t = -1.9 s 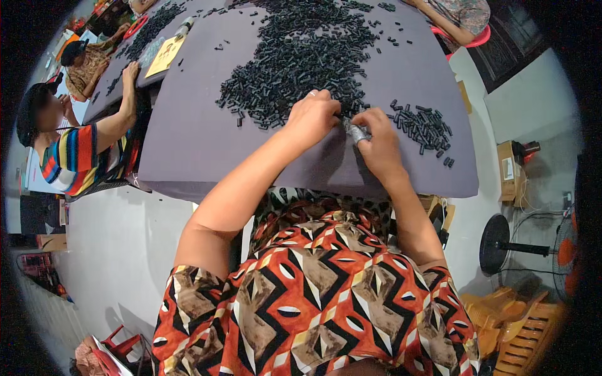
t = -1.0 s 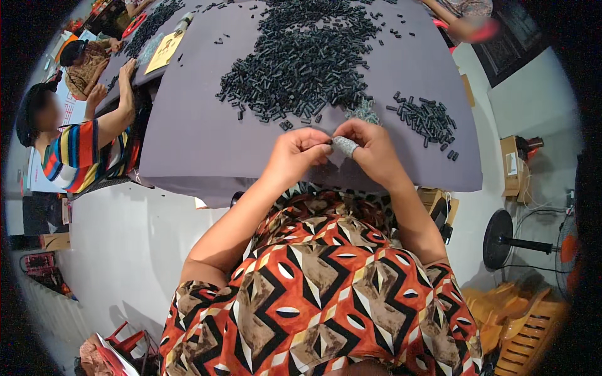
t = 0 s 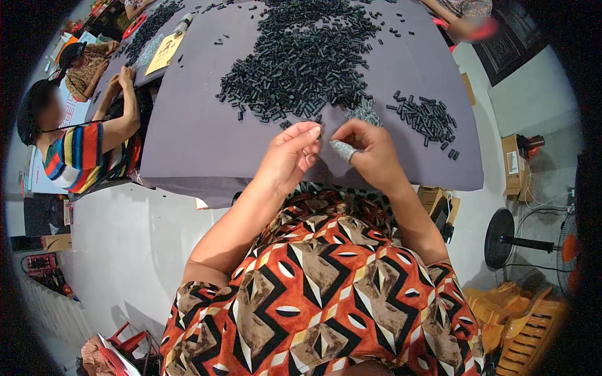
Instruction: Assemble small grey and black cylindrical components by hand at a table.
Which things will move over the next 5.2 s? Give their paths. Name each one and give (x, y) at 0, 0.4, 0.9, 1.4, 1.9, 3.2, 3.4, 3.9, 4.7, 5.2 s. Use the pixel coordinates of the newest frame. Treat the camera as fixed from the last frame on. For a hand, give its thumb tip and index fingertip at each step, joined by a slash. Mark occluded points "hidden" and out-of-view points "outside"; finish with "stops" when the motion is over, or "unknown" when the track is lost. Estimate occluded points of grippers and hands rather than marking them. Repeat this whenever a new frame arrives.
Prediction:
black cylindrical housing: (319, 134) (324, 143) (330, 154) (328, 154) (325, 152) (303, 139) (303, 140) (304, 140) (317, 154) (318, 155)
left hand: (314, 130)/(318, 128) (319, 143)/(322, 143) (324, 159)/(331, 156) (325, 156)/(333, 160) (318, 150)/(328, 154) (302, 140)/(304, 141) (301, 139)/(304, 142) (302, 140)/(305, 141) (314, 154)/(322, 157) (318, 160)/(321, 158)
right hand: (338, 148)/(337, 141) (334, 156)/(336, 151) (338, 152)/(337, 146) (338, 157)/(334, 150) (333, 160)/(328, 150) (339, 105)/(331, 97) (343, 109)/(335, 99) (321, 113)/(314, 108) (330, 153)/(324, 147) (333, 158)/(328, 151)

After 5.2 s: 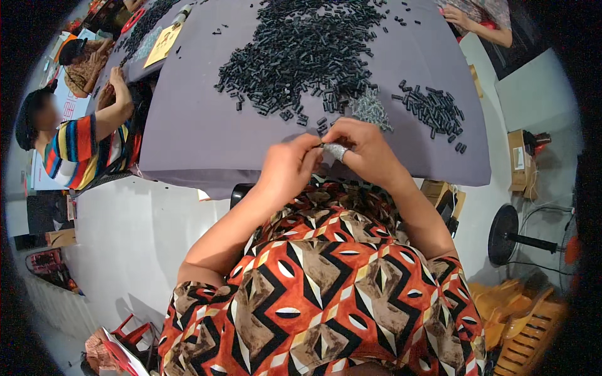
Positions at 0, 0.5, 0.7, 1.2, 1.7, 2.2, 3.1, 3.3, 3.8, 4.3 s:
black cylindrical housing: hidden hidden hidden hidden hidden hidden hidden hidden (336, 123) (317, 123)
left hand: (319, 151)/(322, 149) (316, 145)/(323, 144) (318, 145)/(325, 142) (322, 152)/(327, 153) (322, 154)/(325, 156) (315, 153)/(318, 155) (321, 127)/(323, 114) (318, 125)/(319, 118) (331, 126)/(333, 118) (313, 127)/(311, 120)
right hand: (335, 150)/(330, 142) (341, 151)/(328, 120) (329, 162)/(325, 130) (329, 162)/(335, 150) (321, 164)/(332, 150) (310, 169)/(324, 153) (394, 96)/(395, 82) (405, 100)/(402, 90) (384, 89)/(379, 83) (390, 97)/(391, 87)

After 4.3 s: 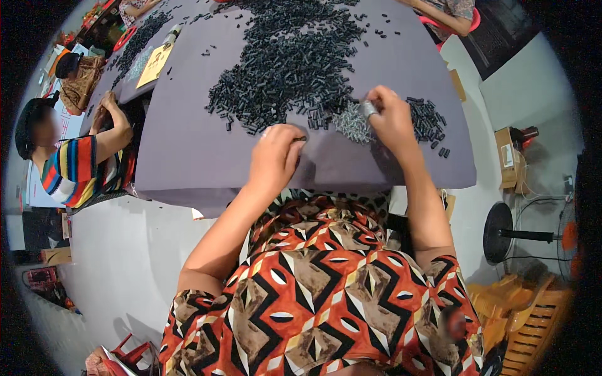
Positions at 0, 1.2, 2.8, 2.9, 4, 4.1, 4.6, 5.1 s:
black cylindrical housing: (304, 139) (306, 158) (313, 168) (313, 169) (291, 156) stops
small grey pin: hidden (314, 153) (314, 165) (314, 166) hidden hidden hidden hidden
left hand: (300, 143)/(298, 137) (305, 159)/(310, 152) (309, 168)/(318, 168) (309, 169)/(318, 169) (286, 156)/(294, 161) stops
right hand: (372, 110)/(373, 101) (322, 159)/(315, 151) (327, 170)/(318, 162) (325, 171)/(319, 163) (315, 108)/(312, 105) (314, 109)/(311, 107) (317, 115)/(310, 107) (308, 135)/(306, 126)

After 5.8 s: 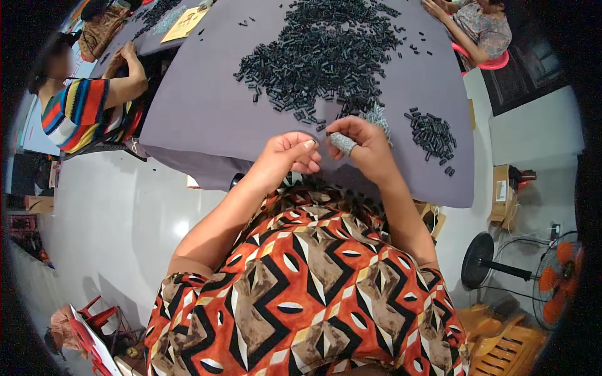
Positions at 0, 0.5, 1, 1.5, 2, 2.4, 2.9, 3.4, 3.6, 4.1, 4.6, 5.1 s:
black cylindrical housing: (313, 141) (316, 147) (322, 152) (329, 163) (324, 147) (311, 127) (310, 139) (326, 154) (327, 154) (330, 170) (329, 147) hidden
black cylindrical cap: (328, 134) (320, 149) (323, 152) (326, 154) (329, 155) (332, 157) (331, 155) (329, 152) (330, 153) (331, 149) (332, 146) hidden
left hand: (310, 141)/(316, 146) (312, 148)/(320, 149) (318, 152)/(325, 154) (321, 161)/(330, 167) (319, 147)/(326, 152) (307, 128)/(315, 133) (306, 139)/(312, 143) (321, 153)/(329, 156) (321, 153)/(330, 156) (326, 165)/(330, 174) (325, 150)/(330, 155) (323, 150)/(327, 146)
right hand: (335, 140)/(329, 132) (331, 152)/(325, 144) (339, 155)/(329, 147) (347, 169)/(336, 161) (344, 153)/(332, 136) (347, 139)/(343, 129) (339, 161)/(336, 153) (338, 158)/(333, 148) (338, 158)/(335, 151) (342, 168)/(340, 161) (343, 145)/(332, 127) (335, 149)/(335, 146)

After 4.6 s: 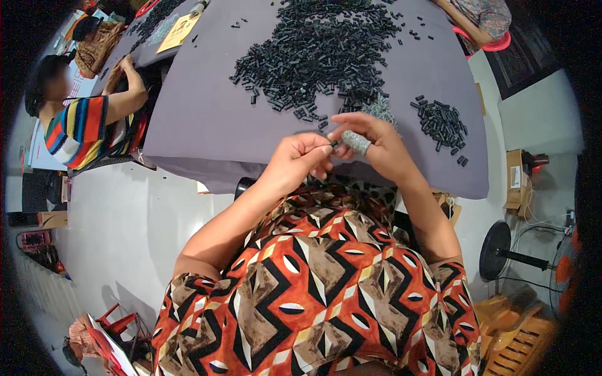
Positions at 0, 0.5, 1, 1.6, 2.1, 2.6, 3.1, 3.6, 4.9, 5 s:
black cylindrical housing: (332, 145) hidden hidden hidden (335, 139) (338, 137) (341, 135) (334, 143) hidden hidden
black cylindrical cap: (336, 143) hidden hidden hidden (338, 137) (341, 135) (345, 133) (337, 139) hidden hidden
left hand: (328, 148)/(334, 152) (325, 148)/(330, 144) (327, 155)/(337, 162) (332, 152)/(338, 153) (328, 142)/(336, 144) (338, 137)/(344, 145) (328, 129)/(344, 137) (327, 140)/(341, 144) (322, 128)/(323, 119) (321, 124)/(322, 115)
right hand: (346, 141)/(333, 123) (338, 146)/(339, 143) (343, 159)/(344, 152) (343, 152)/(347, 148) (336, 161)/(340, 136) (339, 154)/(343, 134) (335, 147)/(339, 130) (332, 153)/(334, 131) (385, 124)/(391, 115) (405, 121)/(410, 110)

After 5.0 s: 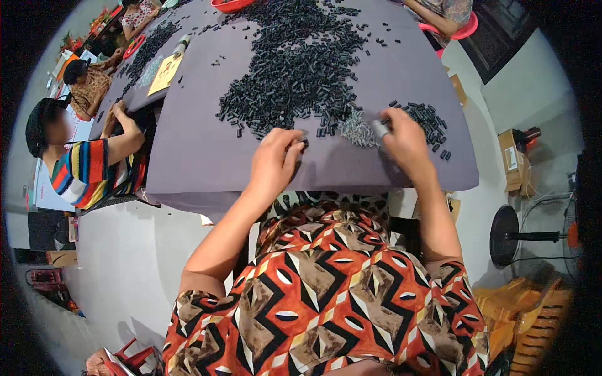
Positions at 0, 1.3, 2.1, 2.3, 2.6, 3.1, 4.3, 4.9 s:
black cylindrical housing: hidden hidden (316, 136) (315, 151) (319, 159) (323, 169) (323, 175) (323, 168)
small grey pin: hidden hidden hidden hidden (330, 154) (325, 166) hidden hidden
left hand: (302, 145)/(302, 137) (317, 136)/(316, 127) (315, 138)/(313, 139) (312, 153)/(316, 148) (318, 164)/(321, 155) (322, 173)/(325, 166) (324, 181)/(325, 180) (322, 175)/(323, 172)
right hand: (382, 128)/(385, 117) (360, 150)/(351, 135) (362, 160)/(357, 151) (362, 161)/(357, 152) (340, 159)/(337, 151) (331, 170)/(331, 163) (331, 173)/(328, 166) (334, 168)/(328, 160)

